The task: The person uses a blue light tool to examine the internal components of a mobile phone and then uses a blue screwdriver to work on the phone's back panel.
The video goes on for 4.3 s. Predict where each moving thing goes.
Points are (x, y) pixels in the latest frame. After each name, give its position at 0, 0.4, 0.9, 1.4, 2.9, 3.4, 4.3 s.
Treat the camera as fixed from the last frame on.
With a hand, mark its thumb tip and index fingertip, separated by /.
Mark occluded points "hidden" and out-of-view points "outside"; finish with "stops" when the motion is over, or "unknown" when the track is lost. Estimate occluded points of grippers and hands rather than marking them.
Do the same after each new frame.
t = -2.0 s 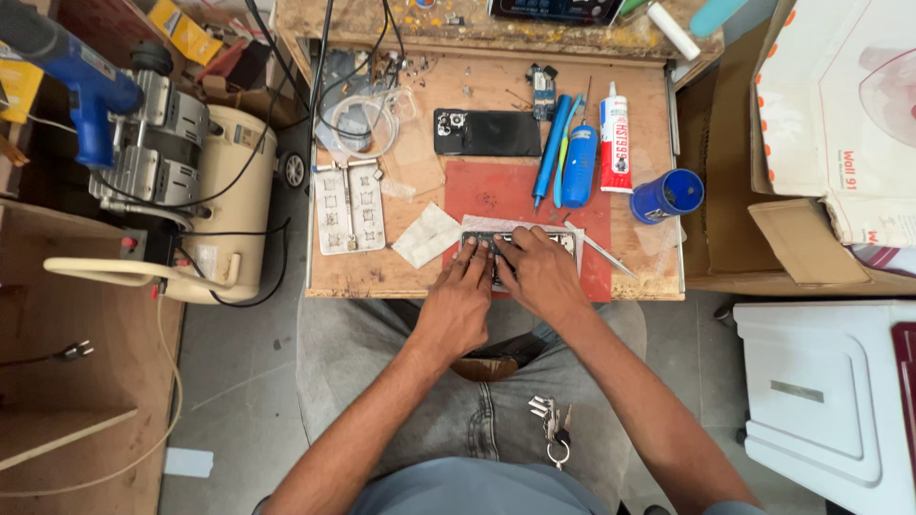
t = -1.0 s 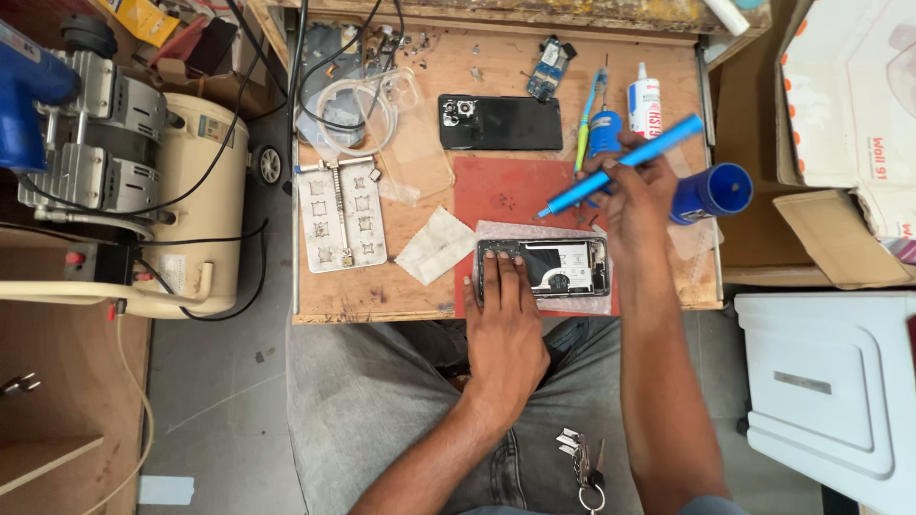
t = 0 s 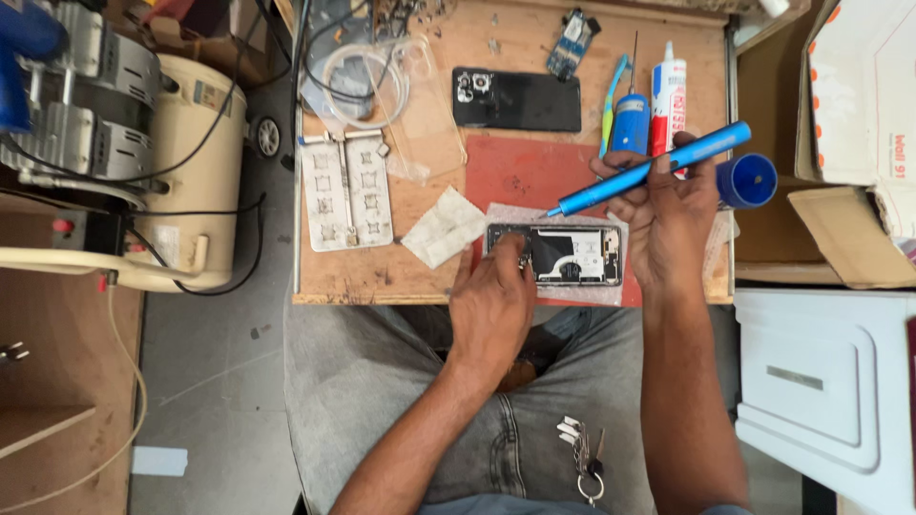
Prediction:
blue pen-shaped electric screwdriver: (650, 170) (632, 204) (637, 204) (666, 203) (599, 261) (595, 267) (630, 153)
left hand: (527, 270)/(514, 239) (530, 264)/(516, 254) (530, 266)/(516, 256) (512, 298)/(516, 239) (499, 308)/(521, 253) (502, 309)/(521, 253) (514, 286)/(528, 244)
right hand: (664, 155)/(674, 137) (642, 185)/(655, 165) (630, 194)/(657, 166) (656, 198)/(689, 175) (570, 265)/(641, 242) (564, 274)/(635, 252) (615, 153)/(719, 126)

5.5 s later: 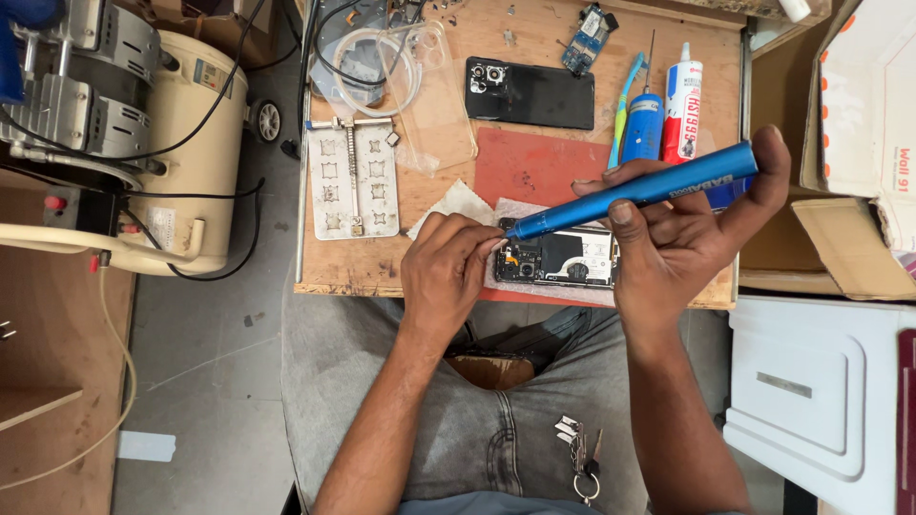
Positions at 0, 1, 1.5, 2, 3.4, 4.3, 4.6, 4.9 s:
blue pen-shaped electric screwdriver: (630, 193) (680, 193) (668, 188) (650, 183) (620, 211) (617, 216) (662, 161) (631, 151)
left hand: (499, 240)/(496, 232) (546, 269)/(535, 231) (533, 296)/(540, 234) (536, 293)/(532, 231) (531, 294)/(532, 241) (531, 296)/(531, 243) (539, 302)/(533, 244) (532, 267)/(520, 229)
right hand: (613, 192)/(761, 153) (665, 200)/(809, 163) (649, 198)/(773, 157) (631, 193)/(737, 156) (593, 216)/(675, 187) (587, 228)/(674, 194) (647, 163)/(766, 138) (615, 150)/(721, 118)

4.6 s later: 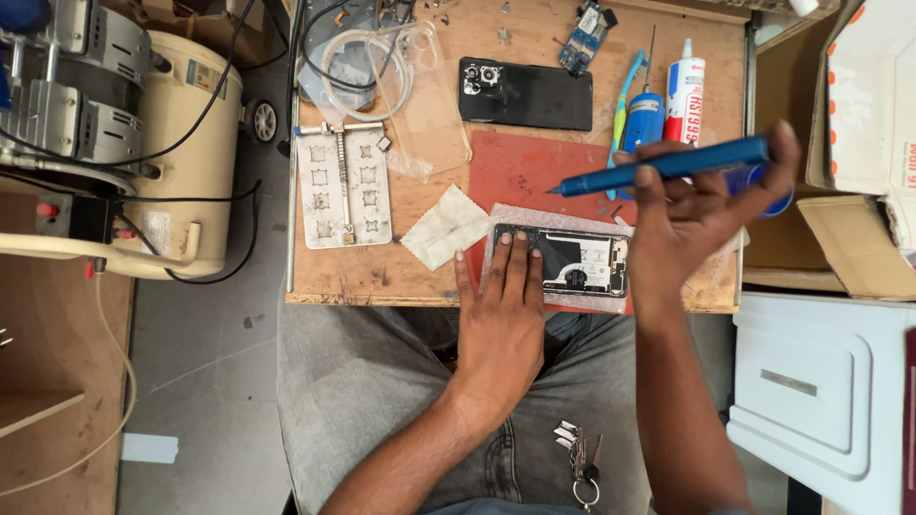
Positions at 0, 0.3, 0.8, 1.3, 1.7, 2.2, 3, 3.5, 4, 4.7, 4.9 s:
blue pen-shaped electric screwdriver: (661, 167) (629, 157) (635, 192) (628, 200) (634, 200) (631, 201) (631, 202) (646, 197) (597, 193) (582, 201) (572, 204)
left hand: (535, 310)/(529, 250) (527, 275)/(515, 236) (514, 246)/(496, 222) (502, 244)/(499, 234) (503, 245)/(500, 234) (507, 246)/(503, 233) (510, 247)/(504, 233) (496, 240)/(486, 229) (471, 229)/(466, 223) (484, 236)/(478, 231) (500, 254)/(491, 243)
right hand: (646, 169)/(769, 145) (613, 155)/(722, 124) (622, 187)/(747, 151) (619, 194)/(746, 158) (624, 194)/(754, 159) (622, 196)/(752, 157) (618, 198)/(750, 156) (624, 203)/(757, 163) (571, 199)/(671, 156) (559, 208)/(645, 168) (550, 214)/(629, 175)

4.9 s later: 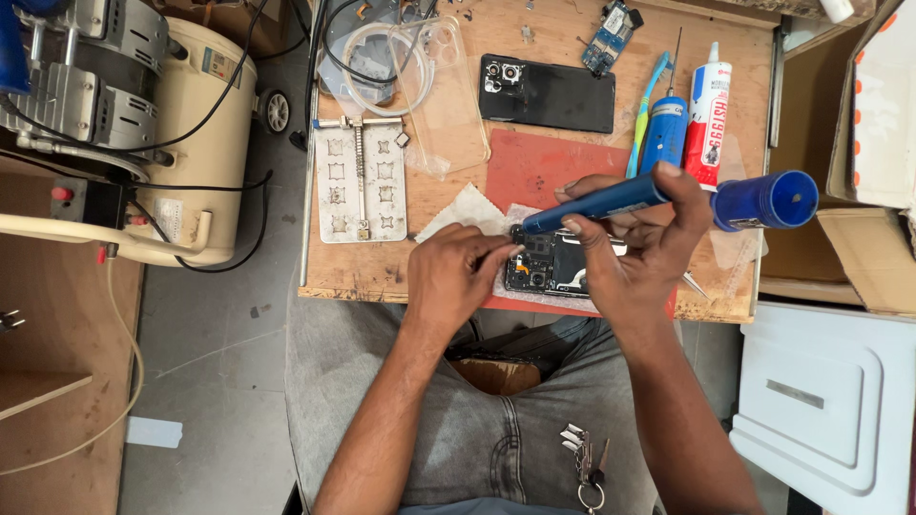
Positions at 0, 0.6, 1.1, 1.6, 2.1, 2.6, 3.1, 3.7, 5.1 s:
blue pen-shaped electric screwdriver: (594, 206) (576, 207) (572, 214) (661, 227) (637, 228) (633, 224) (633, 221) (623, 226) (678, 204)
left hand: (514, 253)/(504, 242) (534, 270)/(527, 257) (531, 267)/(526, 256) (518, 253)/(512, 236) (524, 260)/(514, 248) (517, 253)/(506, 244) (517, 255)/(503, 248) (516, 258)/(505, 250) (547, 301)/(529, 242)
right hand: (569, 215)/(656, 179) (551, 214)/(626, 172) (544, 226)/(611, 190) (642, 223)/(798, 200) (613, 227)/(761, 197) (604, 226)/(761, 202) (602, 223)/(743, 189) (593, 229)/(721, 195) (650, 206)/(793, 187)

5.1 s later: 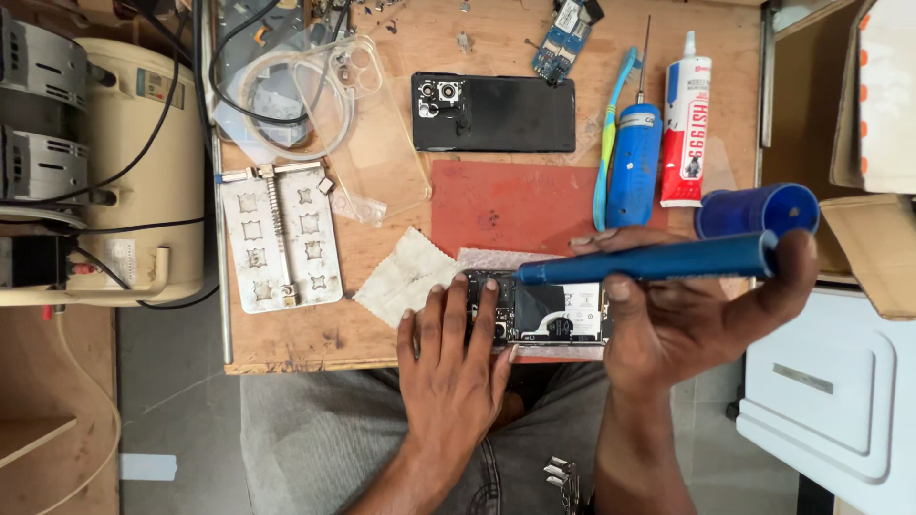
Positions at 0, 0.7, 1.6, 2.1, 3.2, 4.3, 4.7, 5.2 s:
blue pen-shaped electric screwdriver: (647, 263) (595, 263) (574, 284) (573, 291) (537, 264) (641, 223) (719, 206) (648, 173)
left hand: (511, 347)/(486, 284) (511, 348)/(486, 286) (513, 351)/(482, 286) (530, 362)/(480, 290) (514, 349)/(475, 267) (492, 342)/(480, 271) (498, 367)/(499, 296) (496, 358)/(490, 293)
right hand: (614, 264)/(789, 250) (558, 269)/(690, 259) (530, 284)/(625, 277) (535, 298)/(637, 294) (519, 296)/(536, 278) (620, 236)/(617, 205) (693, 208)/(820, 141) (628, 178)/(804, 136)

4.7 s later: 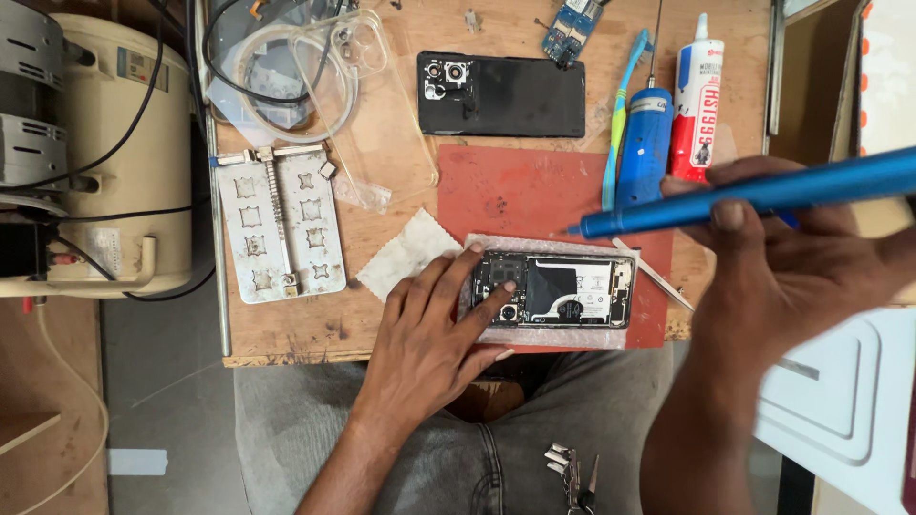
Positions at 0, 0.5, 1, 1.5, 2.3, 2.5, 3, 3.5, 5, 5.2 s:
blue pen-shaped electric screwdriver: (744, 197) (664, 163) (659, 172) (654, 186) (655, 186) (652, 188) (670, 193) (667, 193) (658, 192) (659, 192)
left hand: (505, 358)/(508, 287) (503, 350)/(499, 284) (485, 252)/(478, 210) (493, 236)/(486, 220) (490, 240)/(487, 224) (490, 240)/(485, 227) (493, 246)/(489, 223) (491, 243)/(488, 232) (498, 245)/(493, 234) (498, 246)/(493, 230)
right hand: (716, 199)/(854, 132) (644, 168)/(829, 126) (632, 182)/(798, 140) (634, 199)/(808, 155) (629, 192)/(820, 146) (622, 195)/(814, 151) (632, 205)/(827, 164) (632, 210)/(817, 172) (626, 213)/(797, 175) (624, 211)/(798, 174)

